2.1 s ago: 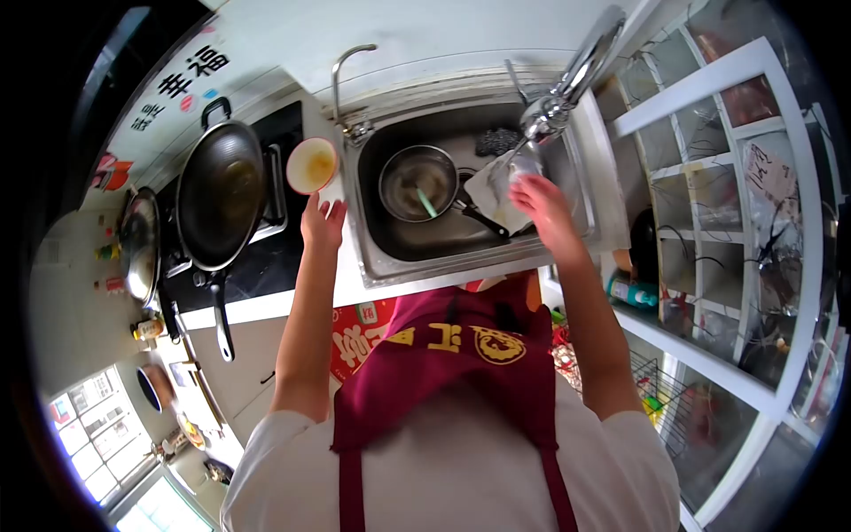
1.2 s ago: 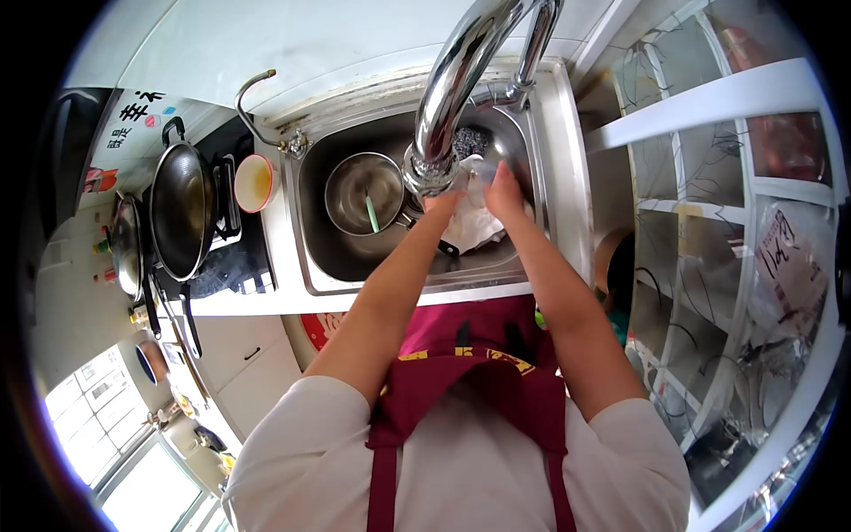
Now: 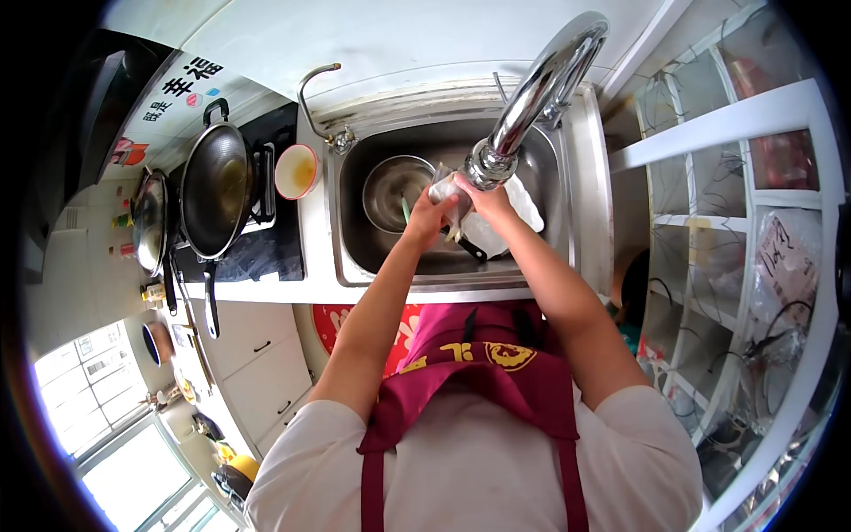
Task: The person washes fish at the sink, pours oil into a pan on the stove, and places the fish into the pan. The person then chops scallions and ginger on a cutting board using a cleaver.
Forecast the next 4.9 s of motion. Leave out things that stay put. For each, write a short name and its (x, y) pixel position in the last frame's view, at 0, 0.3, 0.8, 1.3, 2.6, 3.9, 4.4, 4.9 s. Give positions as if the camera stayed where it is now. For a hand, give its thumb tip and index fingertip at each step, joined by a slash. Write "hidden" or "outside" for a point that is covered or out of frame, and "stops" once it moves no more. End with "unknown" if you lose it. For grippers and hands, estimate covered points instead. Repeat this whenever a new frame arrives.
silver pomfret fish: (445, 192) (443, 184) (469, 193) (509, 181) (435, 192) (301, 347) (243, 427) (237, 461)
white square scalloped plate: (505, 219) (505, 219) (505, 219) (505, 219) (474, 201) (505, 235) (241, 385) (212, 416)
left hand: (457, 195)/(448, 182) (453, 197)/(441, 178) (472, 202)/(466, 184) (500, 191)/(502, 169) (434, 209)/(436, 180) (299, 353)/(295, 341) (247, 432)/(241, 429) (236, 468)/(240, 468)
right hand: (455, 183)/(463, 173) (443, 184)/(453, 183) (478, 192)/(476, 191) (522, 179)/(518, 176) (469, 168)/(472, 165) (543, 178)/(560, 172) (247, 360)/(253, 359) (209, 402)/(211, 396)

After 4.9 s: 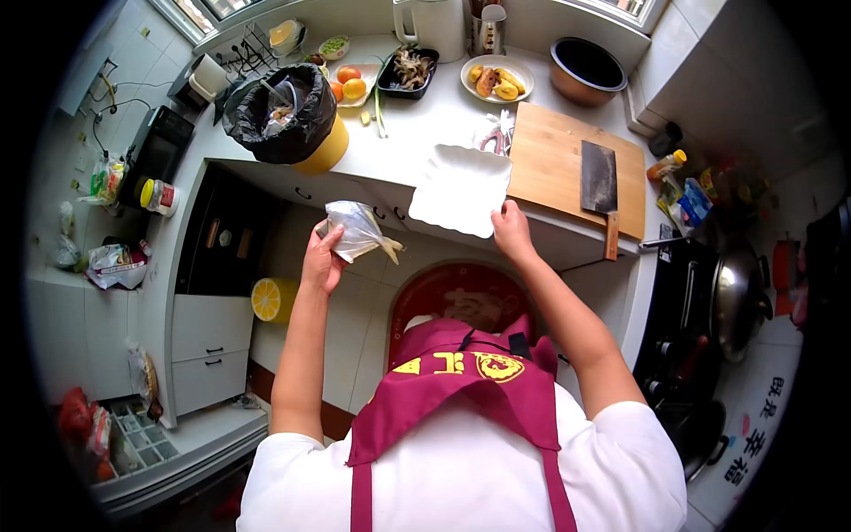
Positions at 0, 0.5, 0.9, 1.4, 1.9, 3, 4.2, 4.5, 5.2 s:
silver pomfret fish: (356, 227) (414, 138) (548, 145) (577, 161) (572, 156) (570, 156) (584, 171) (602, 155) (602, 155)
silver pomfret fish: hidden hidden hidden hidden hidden hidden (565, 169) (571, 168) (554, 149)
white square scalloped plate: (460, 190) (445, 136) (454, 130) stops
cleaver with wooden handle: (600, 181) (600, 181) (597, 184) (632, 193) (598, 164) (596, 155) (625, 239) (615, 230) (574, 182)
left hand: (342, 228)/(336, 217) (402, 136)/(396, 130) (544, 139)/(533, 134) (563, 155)/(557, 135) (569, 158)/(571, 148) (566, 160)/(572, 149) (579, 160)/(584, 152) (570, 153)/(568, 137) (538, 157)/(550, 147)
right hand: (494, 210)/(499, 211) (467, 160)/(472, 164) (602, 217)/(622, 204) (634, 225)/(638, 221) (601, 187)/(603, 190) (600, 171)/(602, 179) (618, 261)/(619, 267) (607, 252)/(609, 257) (577, 205)/(577, 209)

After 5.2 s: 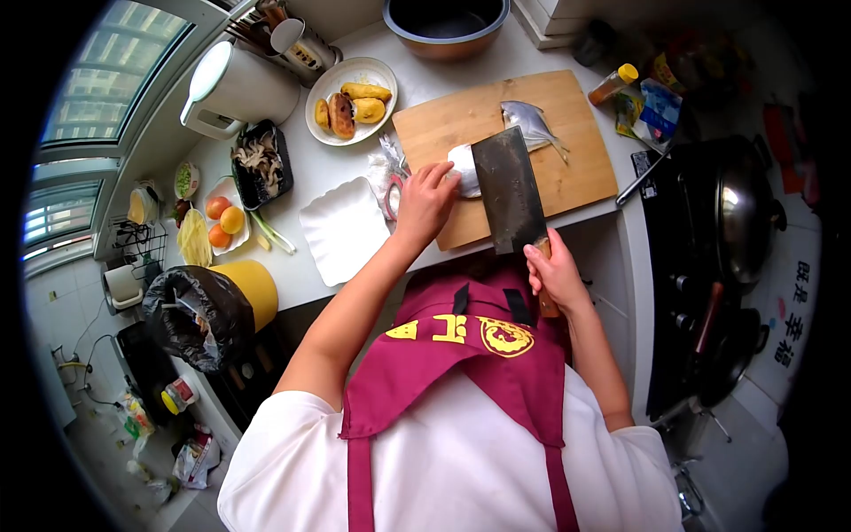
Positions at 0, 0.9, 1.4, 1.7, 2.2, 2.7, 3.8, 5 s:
cleaver with wooden handle: (509, 192) (500, 172) (541, 240) (526, 199) (503, 173) (500, 178) (574, 185) (592, 198)
left hand: (452, 193)/(458, 174) (451, 195)/(457, 181) (458, 188)/(461, 173) (451, 162)/(447, 162) (449, 167)/(444, 156) (449, 168)/(444, 157) (509, 171)/(519, 153) (509, 170)/(517, 155)
right hand: (526, 246)/(529, 244) (517, 219)/(524, 218) (564, 298)/(577, 273) (546, 261)/(554, 240) (521, 218)/(528, 218) (517, 228)/(523, 226) (588, 235)/(590, 236) (605, 252)/(611, 233)

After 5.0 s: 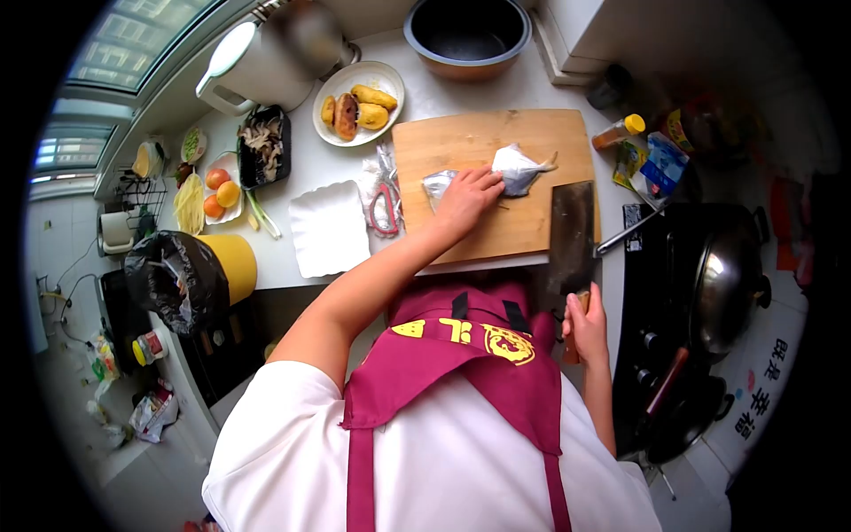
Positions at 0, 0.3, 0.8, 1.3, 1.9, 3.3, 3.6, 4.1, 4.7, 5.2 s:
silver pomfret fish: (516, 169) (515, 172) (515, 172) (515, 172) (514, 172) (572, 299) (571, 355) (571, 421) (571, 478) (677, 462)
cleaver with wooden handle: (572, 239) (584, 198) stops
left hand: (492, 198)/(503, 185) (450, 238)/(453, 207) (407, 268)/(412, 238) (443, 264)/(463, 244) (502, 221)/(506, 194) (574, 298)/(583, 290) (568, 341)/(584, 332) (522, 342)/(551, 329) (486, 313)/(507, 293) (539, 366)/(560, 352)
right hand: (570, 296)/(582, 278) (563, 260)/(575, 228) (539, 274)/(563, 257) (568, 444)/(567, 436) (605, 448)/(600, 433) (615, 411)/(635, 409) (597, 398)/(603, 398) (576, 427)/(578, 430) (578, 489)/(578, 493) (682, 469)/(680, 470)

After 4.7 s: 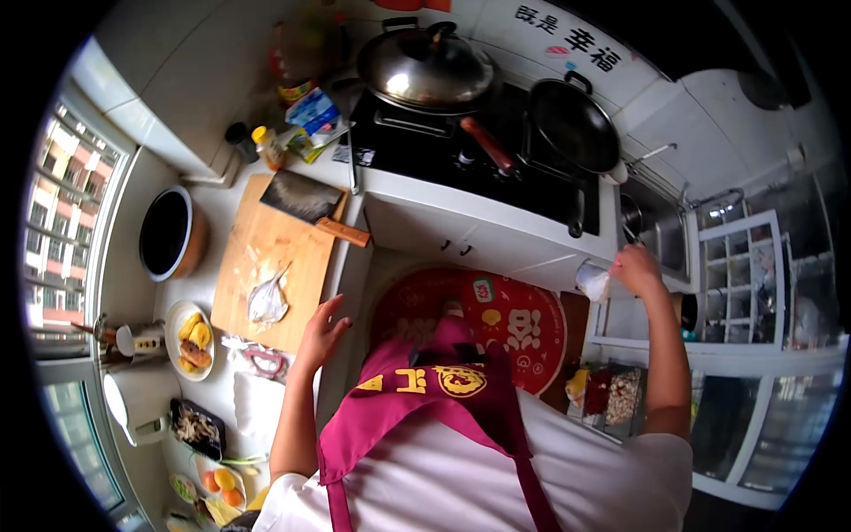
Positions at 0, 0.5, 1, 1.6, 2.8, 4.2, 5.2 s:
silver pomfret fish: (593, 279) (621, 143) (565, 118) (578, 128) stops
green scallion stalk: (241, 462) (241, 462) (241, 462) (241, 462) (241, 462) (246, 458) (288, 502)
bunch of scallion leaves: hidden hidden hidden hidden hidden (238, 362) (176, 428)
left hand: (347, 322)/(340, 297) (419, 289)/(414, 264) (419, 321)/(405, 299) (433, 332)/(417, 311) (285, 467)/(276, 462) (274, 530)/(280, 526) outside/(333, 529)
right hand: (613, 273)/(620, 272) (635, 137)/(638, 140) (575, 114)/(576, 116) (601, 99)/(602, 98) (367, 428)/(358, 420) (248, 462)/(231, 441) (150, 500)/(138, 472)

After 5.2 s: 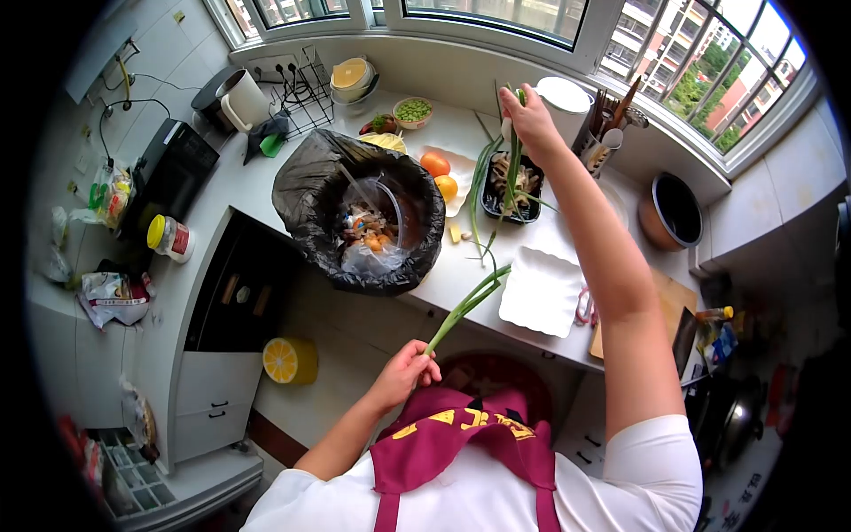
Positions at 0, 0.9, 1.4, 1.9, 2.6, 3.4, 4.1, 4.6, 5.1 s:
silver pomfret fish: (631, 317) (631, 317) (635, 320) (654, 351) (625, 409) (635, 458) outside outside (665, 531)
green scallion stalk: (468, 305) (651, 297) (654, 290) stops
bunch of scallion leaves: (511, 153) (481, 185) stops
left hand: (426, 354)/(433, 357) (618, 310)/(615, 312) (629, 318)/(640, 298) (652, 346)/(657, 340) (614, 407)/(624, 396) (624, 458)/(635, 448) outside (620, 517)/(636, 506) (582, 487)/(597, 471)
right hand: (499, 90)/(517, 89) (652, 372)/(656, 369) (620, 402)/(618, 398) (589, 478)/(588, 475) unknown

